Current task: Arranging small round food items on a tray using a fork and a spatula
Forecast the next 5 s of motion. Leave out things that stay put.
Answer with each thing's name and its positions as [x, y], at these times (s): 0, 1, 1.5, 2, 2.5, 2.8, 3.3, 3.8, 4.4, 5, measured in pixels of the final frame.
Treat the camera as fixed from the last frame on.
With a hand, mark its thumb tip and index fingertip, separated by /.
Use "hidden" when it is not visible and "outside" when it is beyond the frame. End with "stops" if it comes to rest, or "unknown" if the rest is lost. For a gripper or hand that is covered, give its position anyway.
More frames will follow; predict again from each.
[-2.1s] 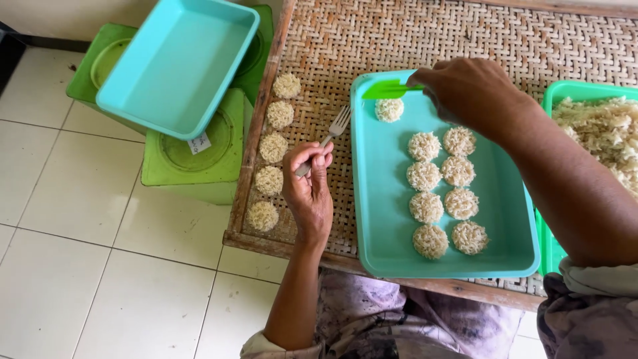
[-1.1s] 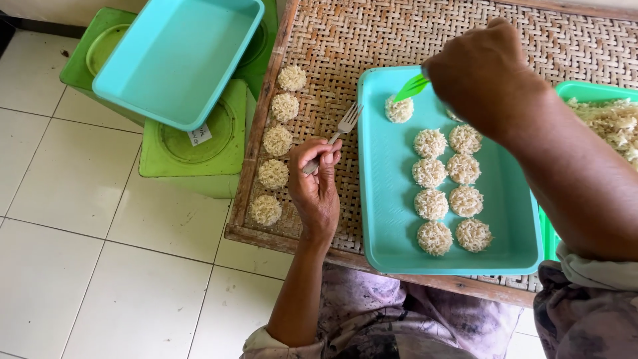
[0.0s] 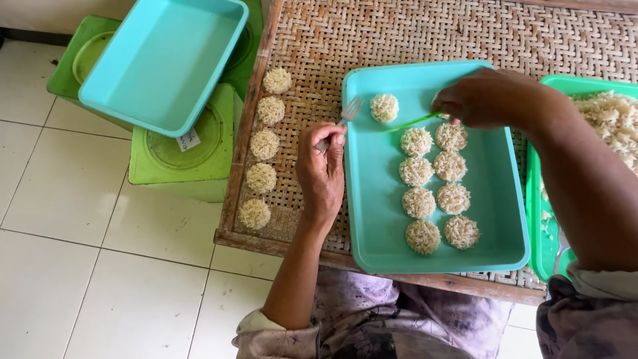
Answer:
metal fork: [340, 125] [350, 105] [351, 101] [293, 84] [239, 60] [257, 64] [270, 63] [244, 60] [238, 63] [232, 76]
green plastic spatula: [427, 118] [444, 113] [426, 108] [413, 96] [321, 56] [316, 56] [318, 53] [320, 49] [314, 59] [301, 55]
round rice cake: [384, 108] [384, 108] [383, 91] [361, 79] [269, 48] [259, 43] [267, 43] [257, 47] [262, 51] [255, 48]
left hand: [343, 136]/[340, 130] [358, 115]/[353, 110] [356, 112]/[353, 108] [288, 93]/[290, 87] [237, 69]/[236, 62] [259, 66]/[259, 60] [273, 71]/[270, 66] [246, 64]/[242, 61] [236, 71]/[233, 67] [223, 80]/[227, 77]
right hand: [445, 107]/[439, 112] [469, 116]/[456, 106] [445, 118]/[433, 105] [437, 104]/[419, 87] [337, 60]/[324, 50] [332, 57]/[319, 49] [331, 51]/[327, 48] [343, 39]/[335, 36] [338, 51]/[324, 49] [327, 56]/[313, 52]

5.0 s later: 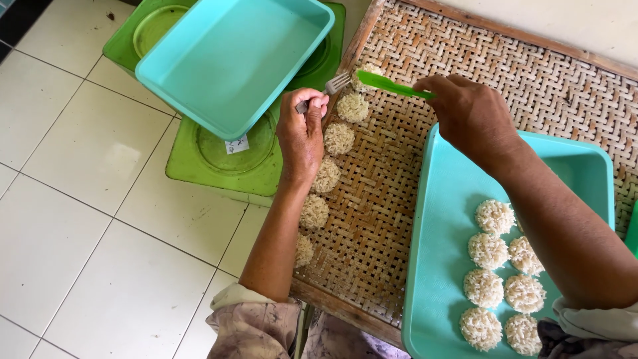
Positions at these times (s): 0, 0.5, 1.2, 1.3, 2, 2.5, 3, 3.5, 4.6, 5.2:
metal fork: [323, 95] [329, 95] [320, 90] [321, 91] [324, 91] [330, 94] [321, 92] [286, 140] [442, 265] [427, 260]
green plastic spatula: [403, 90] [407, 82] [393, 88] [396, 86] [394, 91] [407, 88] [404, 73] [439, 63] [575, 247] [548, 222]
round rice cake: [495, 216] [495, 216] [495, 216] [495, 216] [495, 216] [495, 216] [495, 216] [495, 216] [496, 210] [477, 196]
left hand: [312, 97]/[316, 94] [321, 98]/[325, 94] [309, 96]/[313, 92] [310, 97]/[314, 94] [314, 97]/[319, 94] [320, 100]/[324, 97] [312, 99]/[316, 94] [279, 165]/[274, 151] [433, 283]/[435, 274] [421, 282]/[420, 270]
right hand: [432, 99]/[417, 90] [436, 87]/[421, 77] [422, 89]/[408, 80] [424, 89]/[409, 82] [423, 97]/[407, 89] [439, 93]/[424, 83] [430, 72]/[416, 67] [473, 84]/[461, 68] [601, 261]/[593, 239] [583, 230]/[569, 214]

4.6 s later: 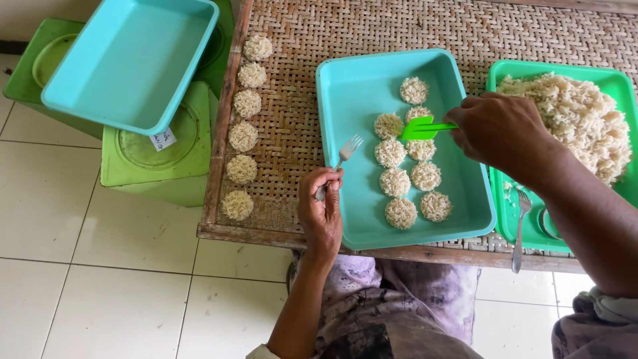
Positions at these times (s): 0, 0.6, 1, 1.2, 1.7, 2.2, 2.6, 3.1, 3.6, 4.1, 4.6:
metal fork: [338, 166] [327, 166] [327, 168] [326, 169] [323, 169] [323, 165] [313, 133] [304, 123] [302, 123] [297, 132] [305, 126]
green plastic spatula: [440, 127] [419, 117] [394, 107] [391, 92] [365, 71] [373, 68] [389, 70] [381, 91] [373, 104] [390, 107] [382, 80]
round rice cake: [388, 126] [372, 121] [351, 89] [354, 88] [355, 89] [355, 92] [352, 93] [351, 108] [349, 110] [353, 109] [346, 92]
left hand: [337, 183]/[336, 175] [327, 185]/[325, 177] [326, 186]/[323, 178] [318, 185]/[323, 179] [320, 187]/[319, 180] [321, 183]/[319, 174] [311, 147]/[311, 138] [298, 140]/[299, 130] [295, 140]/[296, 131] [296, 148]/[291, 136] [303, 143]/[299, 130]
right hand: [456, 129]/[450, 117] [440, 112]/[431, 105] [407, 104]/[404, 100] [409, 90]/[407, 86] [388, 64]/[374, 58] [389, 61]/[381, 63] [403, 62]/[394, 63] [409, 84]/[397, 84] [396, 100]/[389, 102] [414, 94]/[401, 94] [406, 74]/[398, 71]

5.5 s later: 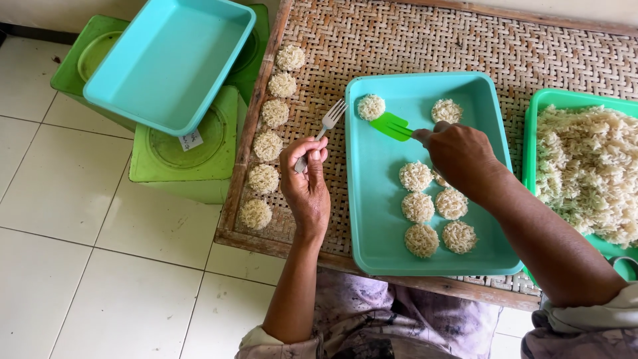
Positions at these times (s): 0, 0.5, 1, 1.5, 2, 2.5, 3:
metal fork: [320, 135] [308, 128] [246, 52] [275, 19] [293, 26] [286, 25] hidden
green plastic spatula: [408, 133] [394, 124] [378, 58] [325, 33] [325, 36] [342, 24] [326, 20]
round rice cake: [371, 107] [364, 102] [342, 38] [293, 16] [295, 20] [291, 15] [287, 21]
left hand: [313, 151]/[314, 141] [303, 144]/[303, 134] [243, 64]/[241, 55] [269, 23]/[276, 19] [290, 35]/[297, 32] [283, 30]/[285, 28] [256, 17]/[261, 16]
right hand: [434, 146]/[423, 139] [409, 139]/[396, 122] [396, 73]/[381, 56] [341, 43]/[326, 34] [337, 44]/[326, 37] [361, 19]/[347, 14] [343, 25]/[331, 15]

